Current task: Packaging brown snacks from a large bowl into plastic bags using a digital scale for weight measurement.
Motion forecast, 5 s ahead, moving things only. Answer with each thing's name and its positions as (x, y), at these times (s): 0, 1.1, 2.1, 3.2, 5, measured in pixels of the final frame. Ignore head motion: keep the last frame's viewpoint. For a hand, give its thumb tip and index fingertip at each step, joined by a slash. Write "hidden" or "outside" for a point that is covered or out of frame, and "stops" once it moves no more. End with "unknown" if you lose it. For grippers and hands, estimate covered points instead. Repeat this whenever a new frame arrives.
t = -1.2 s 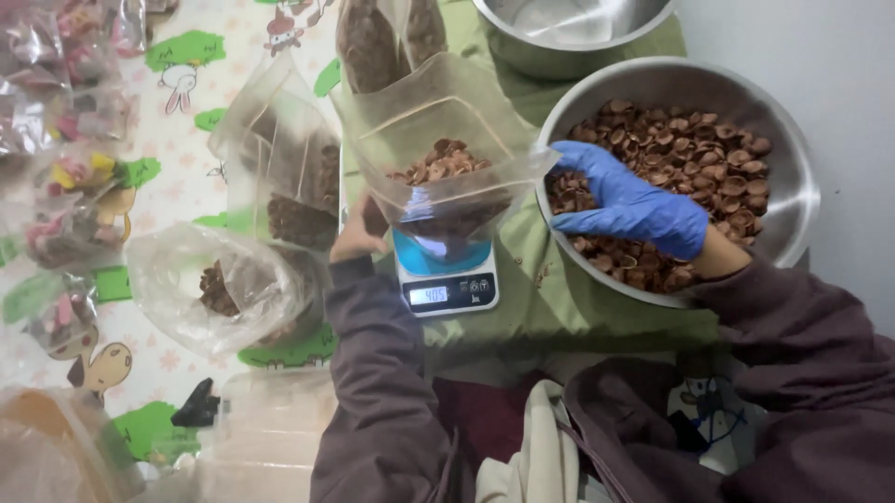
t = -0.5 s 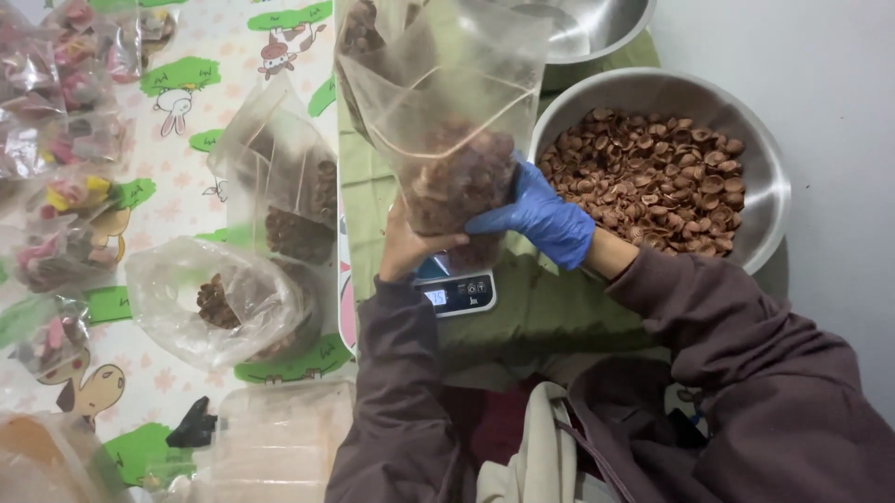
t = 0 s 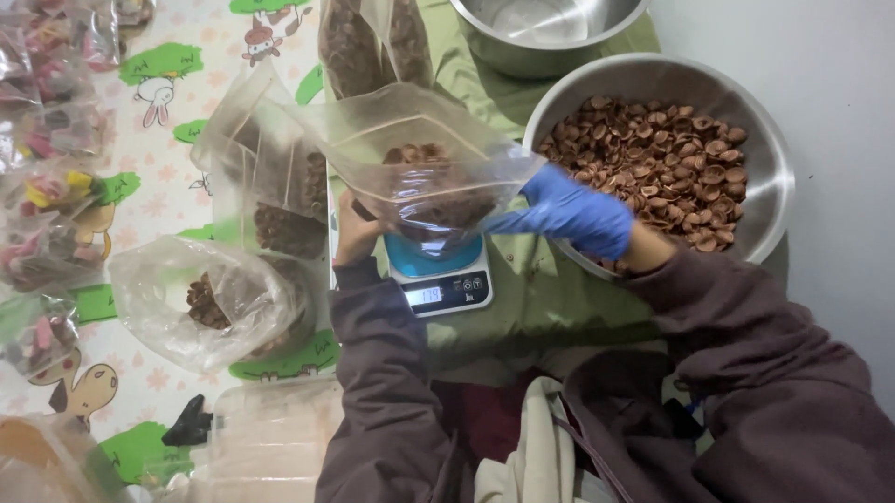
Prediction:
handful of brown shell snacks: hidden hidden (617, 159) (424, 38) hidden
left hand: (405, 226)/(389, 179) (296, 197)/(310, 182) stops
right hand: (472, 234)/(459, 191) (561, 200)/(557, 180) (615, 108)/(604, 128) outside/(456, 4) (533, 94)/(527, 62)

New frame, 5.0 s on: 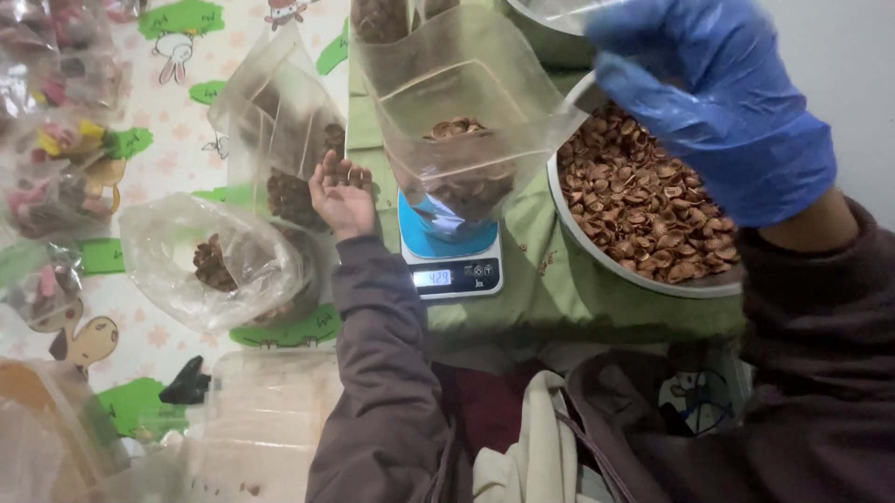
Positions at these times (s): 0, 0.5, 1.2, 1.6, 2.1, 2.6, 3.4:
handful of brown shell snacks: hidden hidden (624, 172) (675, 133) (682, 139) (711, 61) (488, 86)
right hand: (588, 75)/(585, 40) (601, 231)/(585, 194) (618, 187)/(613, 167) (694, 103)/(678, 104) (694, 94)/(689, 107) (710, 12)/(715, 47) outside/(608, 4)

